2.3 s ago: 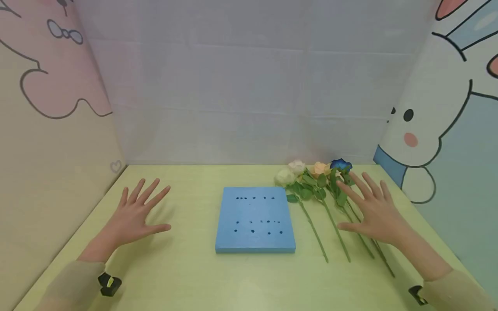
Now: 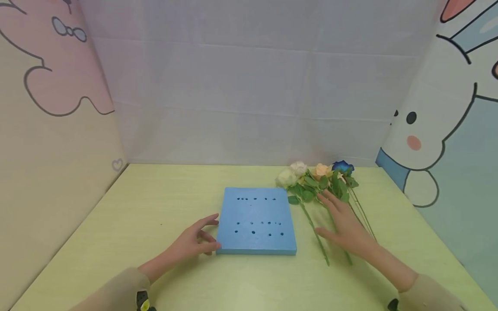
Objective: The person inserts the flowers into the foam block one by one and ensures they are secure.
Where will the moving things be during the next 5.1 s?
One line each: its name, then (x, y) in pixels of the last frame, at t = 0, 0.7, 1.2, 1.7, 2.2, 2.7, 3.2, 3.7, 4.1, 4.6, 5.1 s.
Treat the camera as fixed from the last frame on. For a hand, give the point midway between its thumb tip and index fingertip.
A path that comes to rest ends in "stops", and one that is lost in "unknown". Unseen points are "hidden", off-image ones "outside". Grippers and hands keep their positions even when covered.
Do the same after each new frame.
pale yellow rose: (302, 203) (302, 203) (302, 203) (302, 203) (302, 203) (301, 203) (301, 202) (301, 201) (301, 201) (300, 198) (300, 178)
right hand: (316, 211) (311, 217) (309, 223) (309, 225) (308, 225) (308, 225) (308, 222) (309, 221) (313, 222) (309, 221) (304, 205)

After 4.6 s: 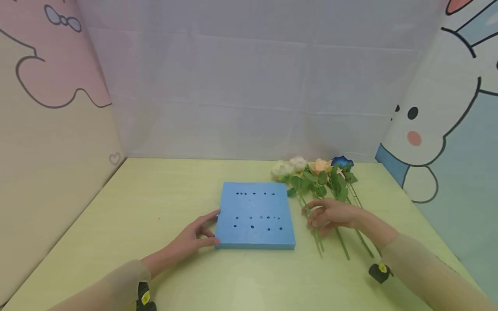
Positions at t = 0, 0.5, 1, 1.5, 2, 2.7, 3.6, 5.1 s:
pale yellow rose: (299, 194) (299, 174) (287, 150) (273, 141) (260, 138) (244, 139) (237, 148) (236, 150)
right hand: (308, 217) (303, 201) (289, 187) (272, 178) (258, 174) (241, 169) (237, 176) (237, 177)

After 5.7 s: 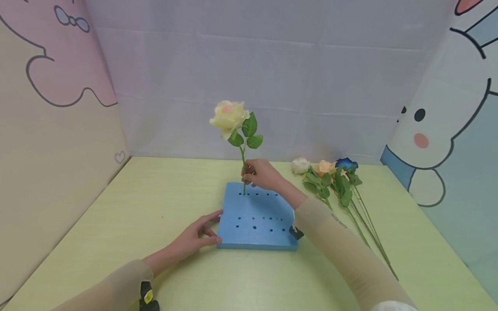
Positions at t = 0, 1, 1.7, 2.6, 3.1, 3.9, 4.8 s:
right hand: (241, 177) (241, 178) (241, 179) (251, 164) (271, 163) (310, 173) (326, 196)

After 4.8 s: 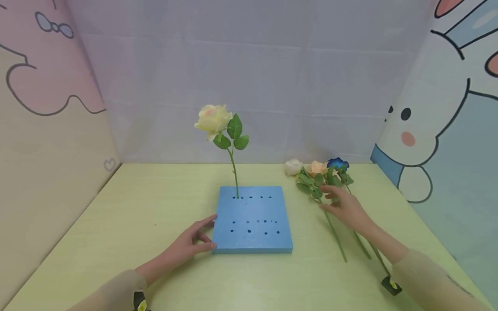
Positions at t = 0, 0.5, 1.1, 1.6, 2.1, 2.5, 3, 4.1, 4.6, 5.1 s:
pale pink rose: (317, 198) (317, 198) (317, 198) (315, 199) (312, 201) (311, 203) (308, 199) (304, 157) (297, 143) (289, 137)
right hand: (320, 196) (322, 203) (324, 213) (324, 219) (321, 218) (321, 221) (317, 224) (303, 194) (293, 184) (285, 183)

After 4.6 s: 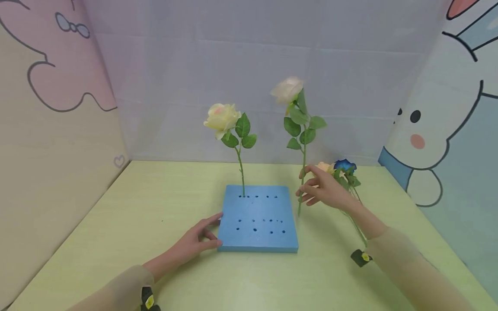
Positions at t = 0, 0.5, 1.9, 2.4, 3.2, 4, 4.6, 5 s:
pale pink rose: (304, 143) (297, 136) (289, 134) (286, 137) (283, 140) (281, 142) stops
right hand: (300, 184) (292, 183) (280, 176) (278, 178) (276, 180) (275, 181) stops

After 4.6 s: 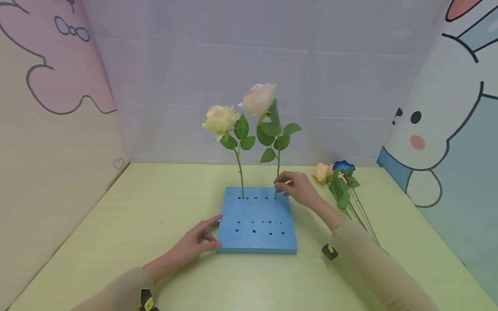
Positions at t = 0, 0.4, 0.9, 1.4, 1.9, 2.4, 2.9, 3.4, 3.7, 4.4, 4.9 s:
right hand: (273, 185) (273, 185) (272, 186) (272, 186) (272, 186) (272, 186) (273, 187) (272, 185) (273, 183) (280, 183) (288, 184)

